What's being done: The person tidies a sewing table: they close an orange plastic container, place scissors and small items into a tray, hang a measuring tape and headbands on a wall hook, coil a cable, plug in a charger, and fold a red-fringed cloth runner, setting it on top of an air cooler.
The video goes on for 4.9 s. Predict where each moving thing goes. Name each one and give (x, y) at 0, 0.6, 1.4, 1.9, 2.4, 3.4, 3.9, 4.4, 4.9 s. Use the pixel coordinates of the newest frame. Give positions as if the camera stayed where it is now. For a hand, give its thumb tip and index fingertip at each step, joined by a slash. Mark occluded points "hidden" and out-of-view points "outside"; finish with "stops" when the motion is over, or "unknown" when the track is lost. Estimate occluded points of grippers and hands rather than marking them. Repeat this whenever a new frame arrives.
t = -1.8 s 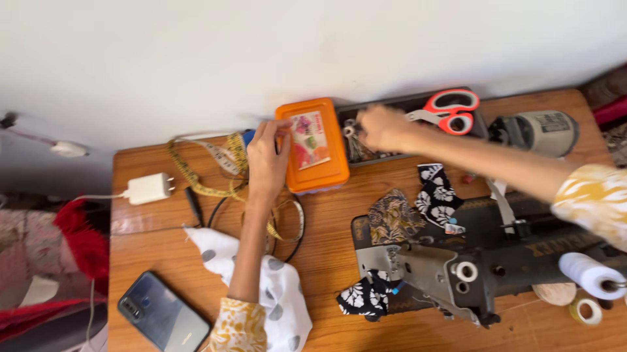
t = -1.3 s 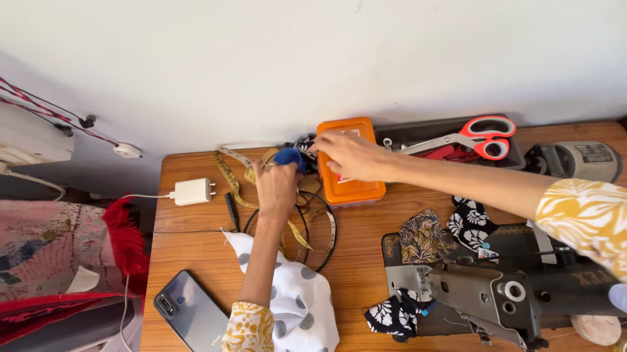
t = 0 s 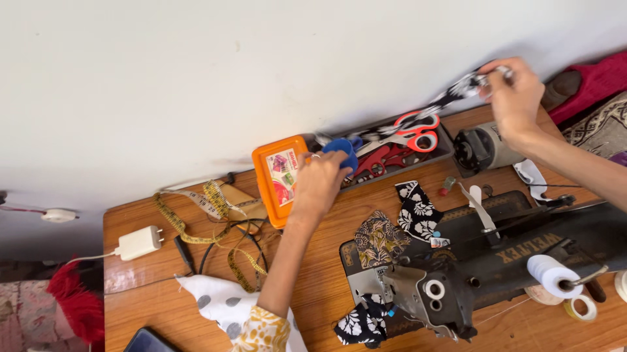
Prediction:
long black floral fabric strip: (456, 93) (408, 114) (414, 188) (397, 208) (411, 185) (482, 103) (471, 111) stops
black floral fabric scrap: (418, 210) (418, 210) (418, 210) (426, 223) (421, 199) (498, 104) (488, 109) hidden hidden
black floral fabric scrap: (362, 322) (362, 322) (362, 322) (362, 322) (355, 288) (490, 100) hidden hidden hidden
brown patterned fabric scrap: (380, 240) (380, 240) (390, 238) (373, 292) (364, 277) (464, 88) hidden hidden hidden
round cream jar lid: (542, 294) (542, 294) (542, 294) (542, 294) (542, 294) (542, 294) (542, 294) (542, 294) (553, 281)
left hand: (348, 168)/(342, 163) (347, 158)/(347, 148) (378, 254)/(388, 223) (369, 292)/(361, 275) (357, 282)/(353, 266) (460, 111)/(463, 105) (498, 178)/(500, 170) outside (612, 351)/(609, 308)
right hand: (490, 76)/(485, 68) (401, 144)/(385, 136) (436, 178)/(431, 180) (419, 214)/(404, 213) (421, 191)/(388, 163) (493, 108)/(481, 83) (479, 131)/(465, 113) outside outside

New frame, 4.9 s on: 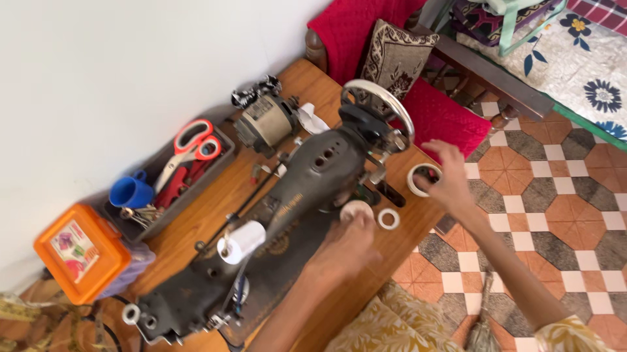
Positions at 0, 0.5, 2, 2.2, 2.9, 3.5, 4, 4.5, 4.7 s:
small round white jar: (424, 180) (422, 182) (330, 269) (331, 268) (316, 299) (311, 288) (324, 290) (328, 292) (337, 296)
round cream jar lid: (356, 212) hidden (331, 261) (333, 261) (328, 289) (324, 278) (338, 281) (341, 283) (348, 287)
left hand: (379, 257)/(371, 221) (372, 237)/(376, 211) (338, 284)/(312, 252) (307, 271)/(306, 251) (297, 269)/(334, 275) (290, 277)/(318, 262) (300, 271)/(341, 279) (352, 315)/(338, 281) (355, 317)/(343, 308)
right hand: (416, 179)/(426, 143) (413, 198)/(427, 164) (335, 287)/(325, 247) (328, 288)/(328, 246) (326, 333)/(298, 288) (317, 318)/(306, 264) (332, 320)/(319, 266) (332, 263)/(330, 260) (329, 255)/(332, 277)

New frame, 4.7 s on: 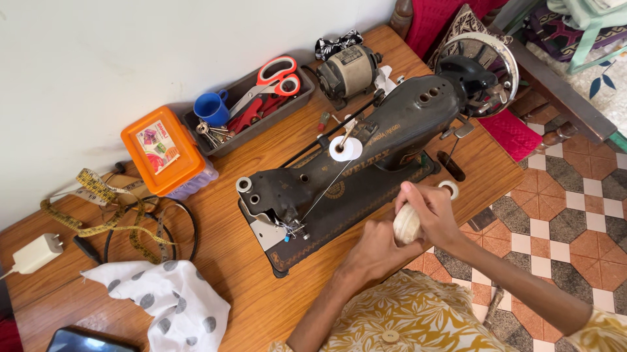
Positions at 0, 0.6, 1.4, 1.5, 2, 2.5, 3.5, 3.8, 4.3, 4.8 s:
small round white jar: (405, 225) (409, 214) (409, 219) (411, 213) (405, 218) (403, 222) (333, 180) (238, 143) (166, 142) (157, 131)
round cream jar lid: (410, 224) (417, 214) (415, 217) (417, 212) (410, 217) (408, 221) (331, 176) (234, 139) (162, 135) (153, 126)
left hand: (421, 244)/(403, 241) (425, 232)/(395, 211) (426, 238)/(394, 215) (426, 232)/(392, 210) (417, 233)/(392, 218) (416, 234)/(391, 223) (306, 180)/(299, 168) (194, 144)/(196, 124) (134, 139)/(136, 133) (136, 131)/(122, 129)
right hand: (407, 185)/(400, 209) (427, 165)/(408, 194) (425, 166)/(410, 200) (431, 161)/(411, 193) (422, 168)/(405, 202) (412, 178)/(401, 209) (343, 143)/(323, 127) (227, 114)/(221, 110) (193, 130)/(174, 115) (176, 127)/(161, 117)

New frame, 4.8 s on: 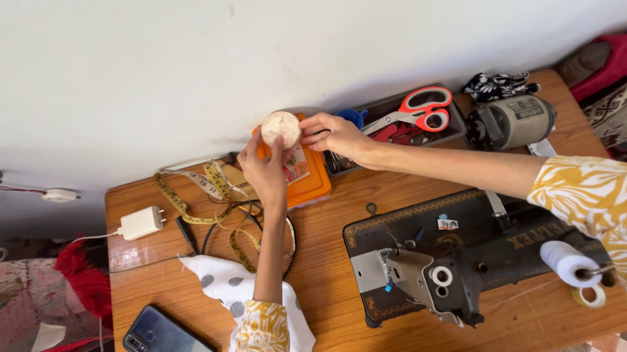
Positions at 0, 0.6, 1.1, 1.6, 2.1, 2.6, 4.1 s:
small adhesive tape roll: (589, 294) (589, 294) (589, 294) (569, 293) (535, 280) (538, 283) (297, 156)
thin blue pen-like tool: (418, 236) hidden hidden hidden hidden (498, 287) (282, 203)
left hand: (278, 138)/(261, 130) (379, 155)/(386, 144) outside/(609, 347) (549, 289)/(542, 276) (418, 262)/(418, 248) (489, 292)/(481, 279) (287, 207)/(293, 200)
right hand: (316, 145)/(301, 128) (501, 184)/(466, 159) (620, 299)/outside (559, 303)/(572, 281) (524, 288)/(532, 265) (530, 298)/(532, 270) (297, 174)/(290, 142)

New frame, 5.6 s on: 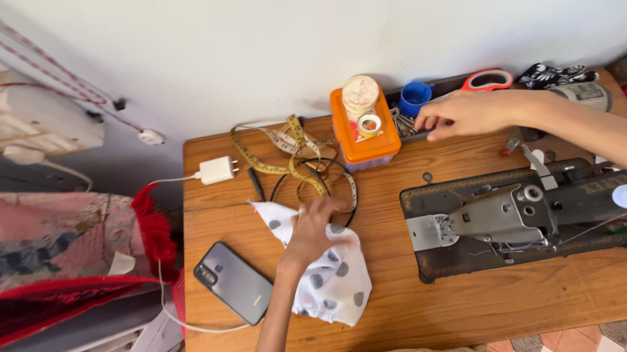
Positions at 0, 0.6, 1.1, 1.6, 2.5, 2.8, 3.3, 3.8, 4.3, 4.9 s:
white polka-dot cloth: (328, 266) (375, 254) (506, 184) (479, 102) (480, 100) (480, 100) (480, 100) (480, 100) (480, 100) hidden
yellow measuring tape: (292, 158) (292, 158) (292, 158) (292, 158) (301, 167) (299, 171) (272, 165) (96, 232) (71, 162) outside
left hand: (350, 242)/(340, 206) (373, 227)/(367, 221) (490, 211)/(461, 169) (464, 157)/(454, 140) (330, 177)/(288, 185) (322, 182)/(300, 186) (262, 131)/(259, 116) outside outside outside
right hand: (431, 138)/(422, 127) (409, 292)/(384, 217) (521, 171)/(499, 144) (493, 108)/(469, 96) (437, 169)/(409, 153) (388, 200)/(359, 184) (270, 119)/(256, 109) (111, 0)/(126, 32) (146, 160)/(149, 164) outside

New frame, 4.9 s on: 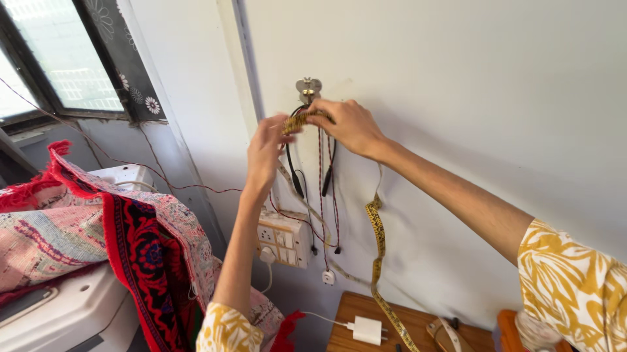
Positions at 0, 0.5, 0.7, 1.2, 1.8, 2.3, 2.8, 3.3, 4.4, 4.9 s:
yellow measuring tape: (309, 117) (286, 75) (290, 79) (319, 96) (328, 119) (331, 109) (323, 121) (375, 162) (315, 95) (317, 110)
left hand: (275, 121)/(285, 122) (239, 78)/(245, 83) (240, 97)/(243, 101) (284, 153)/(288, 156) (330, 230)/(338, 235) (336, 231)/(335, 219) (338, 226)/(331, 219) (315, 245)/(322, 251) (279, 94)/(281, 87) (288, 92)/(293, 83)
right hand: (307, 119)/(309, 117) (315, 69)/(316, 68) (315, 76)/(314, 70) (334, 131)/(336, 118) (346, 214)/(348, 216) (344, 234)/(336, 235) (341, 246)/(345, 246) (358, 209)/(354, 216) (372, 109)/(341, 77) (373, 149)/(352, 135)

